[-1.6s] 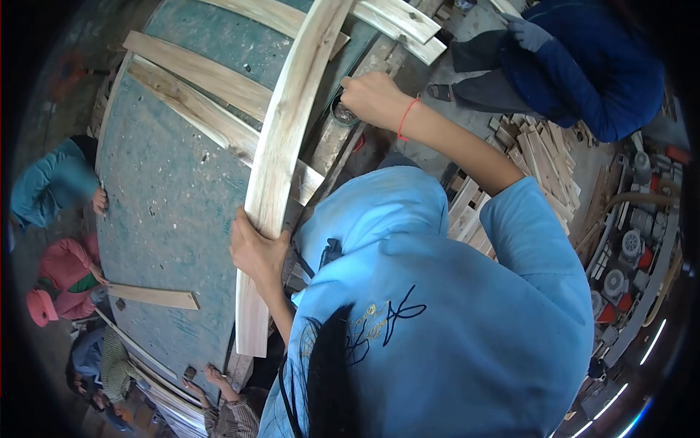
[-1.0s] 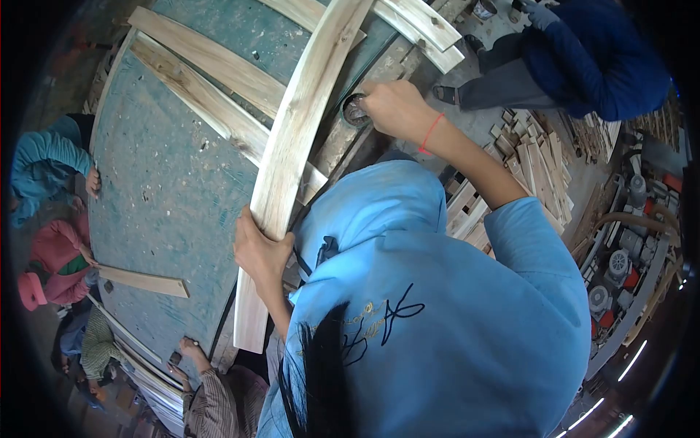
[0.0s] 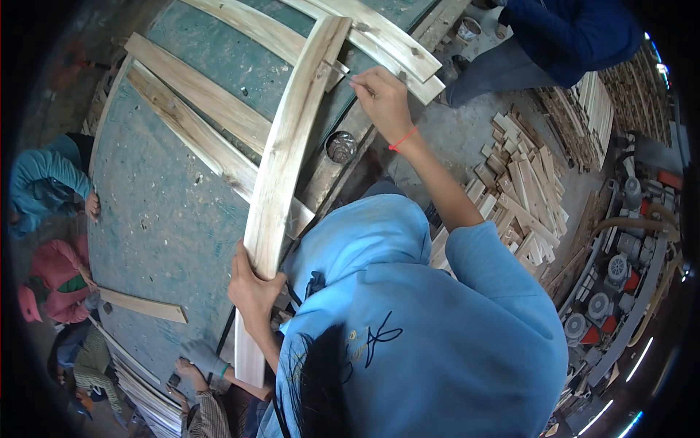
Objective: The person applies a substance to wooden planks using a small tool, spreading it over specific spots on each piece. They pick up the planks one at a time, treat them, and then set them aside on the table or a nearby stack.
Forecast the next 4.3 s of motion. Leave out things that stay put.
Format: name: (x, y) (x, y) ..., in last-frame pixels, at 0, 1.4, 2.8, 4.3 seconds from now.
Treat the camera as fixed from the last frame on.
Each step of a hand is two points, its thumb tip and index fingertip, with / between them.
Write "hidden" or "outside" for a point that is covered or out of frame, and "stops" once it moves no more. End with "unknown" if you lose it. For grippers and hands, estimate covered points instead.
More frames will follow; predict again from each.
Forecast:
small metal putty knife: (341, 73) (335, 67) (322, 80) (331, 71)
right hand: (355, 84)/(355, 83) (345, 72)/(346, 70) (339, 87)/(339, 84) (344, 81)/(344, 81)

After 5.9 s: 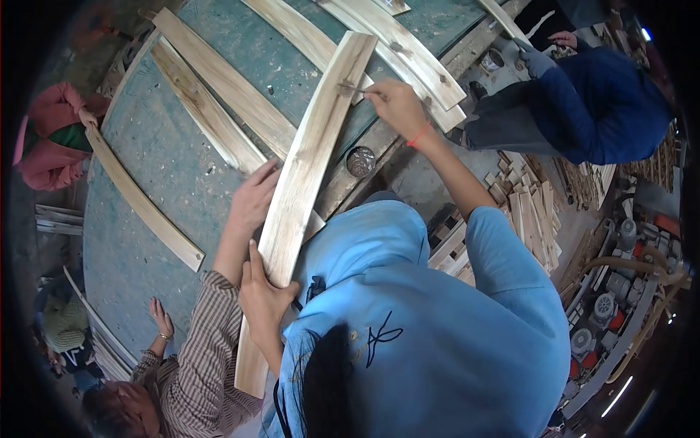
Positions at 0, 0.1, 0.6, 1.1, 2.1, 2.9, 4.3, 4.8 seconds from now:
long pale wooden plank with knots: (295, 197) (297, 198) (293, 202) (290, 214) (284, 139) (288, 191) stops
small metal putty knife: (354, 89) (360, 98) (385, 88) (365, 112) (320, 78) (360, 155) (327, 162) (300, 174)
left hand: (289, 285)/(249, 241) (292, 286)/(250, 242) (293, 270)/(257, 238) (298, 263)/(261, 234) (286, 268)/(248, 254) (291, 260)/(255, 241) stops
right hand: (368, 95)/(369, 91) (366, 100)/(367, 96) (389, 84)/(387, 83) (368, 118)/(366, 115) (306, 90)/(317, 106) (376, 158)/(380, 160) (346, 164)/(346, 163) (321, 178)/(316, 172)

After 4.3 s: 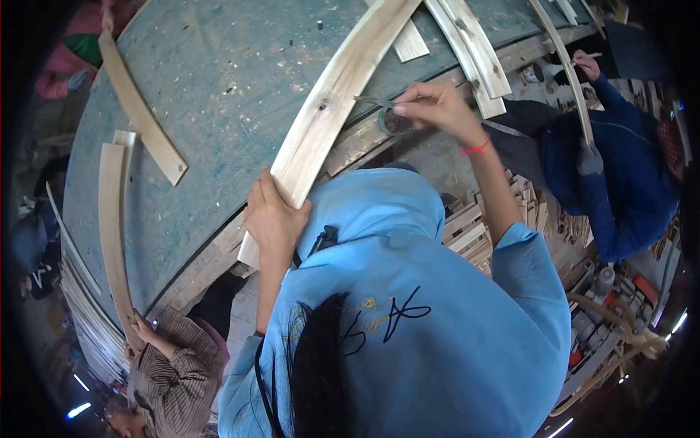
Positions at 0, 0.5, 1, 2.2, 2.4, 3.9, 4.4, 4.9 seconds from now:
small metal putty knife: (377, 102) (344, 106) (347, 110) (341, 108) (341, 114) hidden hidden (394, 92)
right hand: (399, 109)/(396, 109) (365, 116)/(361, 109) (368, 122)/(364, 114) (360, 118)/(358, 113) (366, 125)/(358, 117) unknown

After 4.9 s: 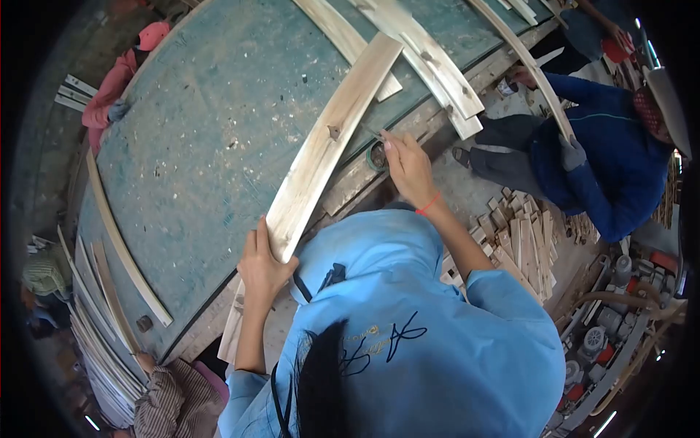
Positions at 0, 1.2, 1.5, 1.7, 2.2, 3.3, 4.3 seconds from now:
long pale wooden plank with knots: (308, 175) (312, 161) (308, 166) (308, 166) (308, 166) (308, 166) (285, 188)
small metal putty knife: (373, 130) (399, 151) (397, 156) (412, 158) (406, 148) (408, 148) (324, 127)
left hand: (288, 258)/(260, 215) (334, 211)/(295, 172) (394, 173)/(386, 136) (386, 167)/(383, 139) (387, 173)/(388, 141) (393, 179)/(378, 133) (297, 224)/(265, 181)
right hand: (388, 144)/(390, 127) (411, 154)/(416, 155) (409, 163)/(412, 163) (425, 168)/(426, 166) (421, 158)/(421, 153) (420, 152)/(420, 157) (341, 133)/(337, 126)

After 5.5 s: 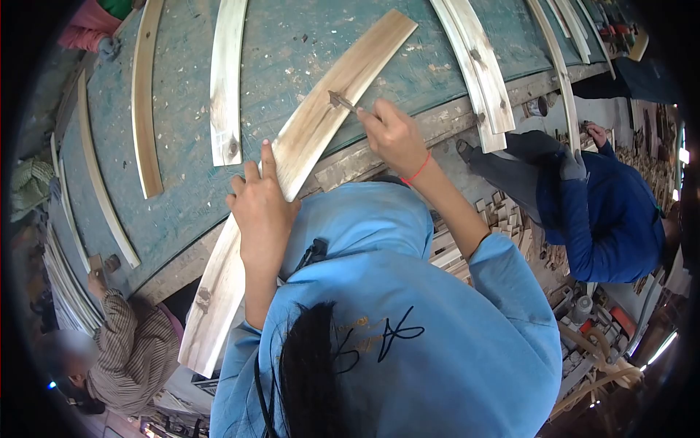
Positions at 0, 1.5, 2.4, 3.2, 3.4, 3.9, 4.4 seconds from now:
right hand: (368, 120)/(366, 113) (365, 112)/(366, 111) (385, 117)/(383, 117) (375, 118)/(369, 114) (371, 116)/(368, 110) (369, 101)/(370, 98) (368, 108)/(368, 103)

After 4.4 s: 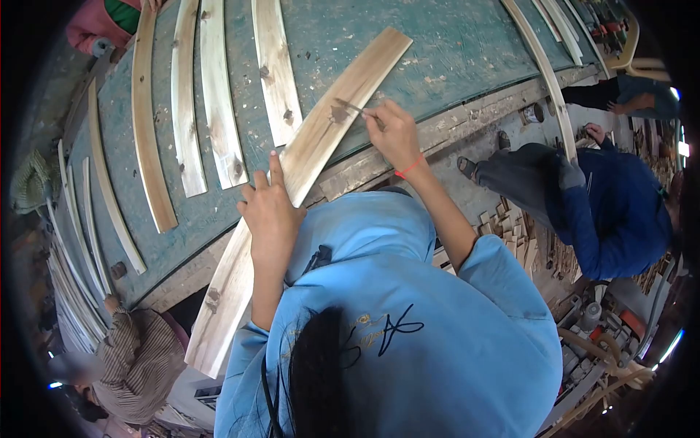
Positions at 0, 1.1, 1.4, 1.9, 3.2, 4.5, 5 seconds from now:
long pale wooden plank with knots: (293, 172) (292, 174) (293, 173) (294, 172) (295, 176) (314, 133) (314, 133)
small metal putty knife: (353, 107) (350, 119) (344, 123) (339, 128) (349, 118) (425, 177) (416, 161)
small round tin of wood filler: (391, 156) (391, 156) (391, 156) hidden hidden (407, 150) (407, 150)
left hand: (295, 214)/(270, 155) (295, 216)/(269, 157) (294, 215)/(270, 156) (294, 214)/(271, 156) (295, 215)/(270, 160) (402, 167)/(409, 134) (406, 171)/(409, 132)
right hand: (367, 117)/(367, 113) (363, 125)/(364, 125) (357, 129)/(359, 132) (361, 134)/(362, 132) (365, 128)/(367, 128) (435, 184)/(438, 187) (424, 177)/(426, 177)

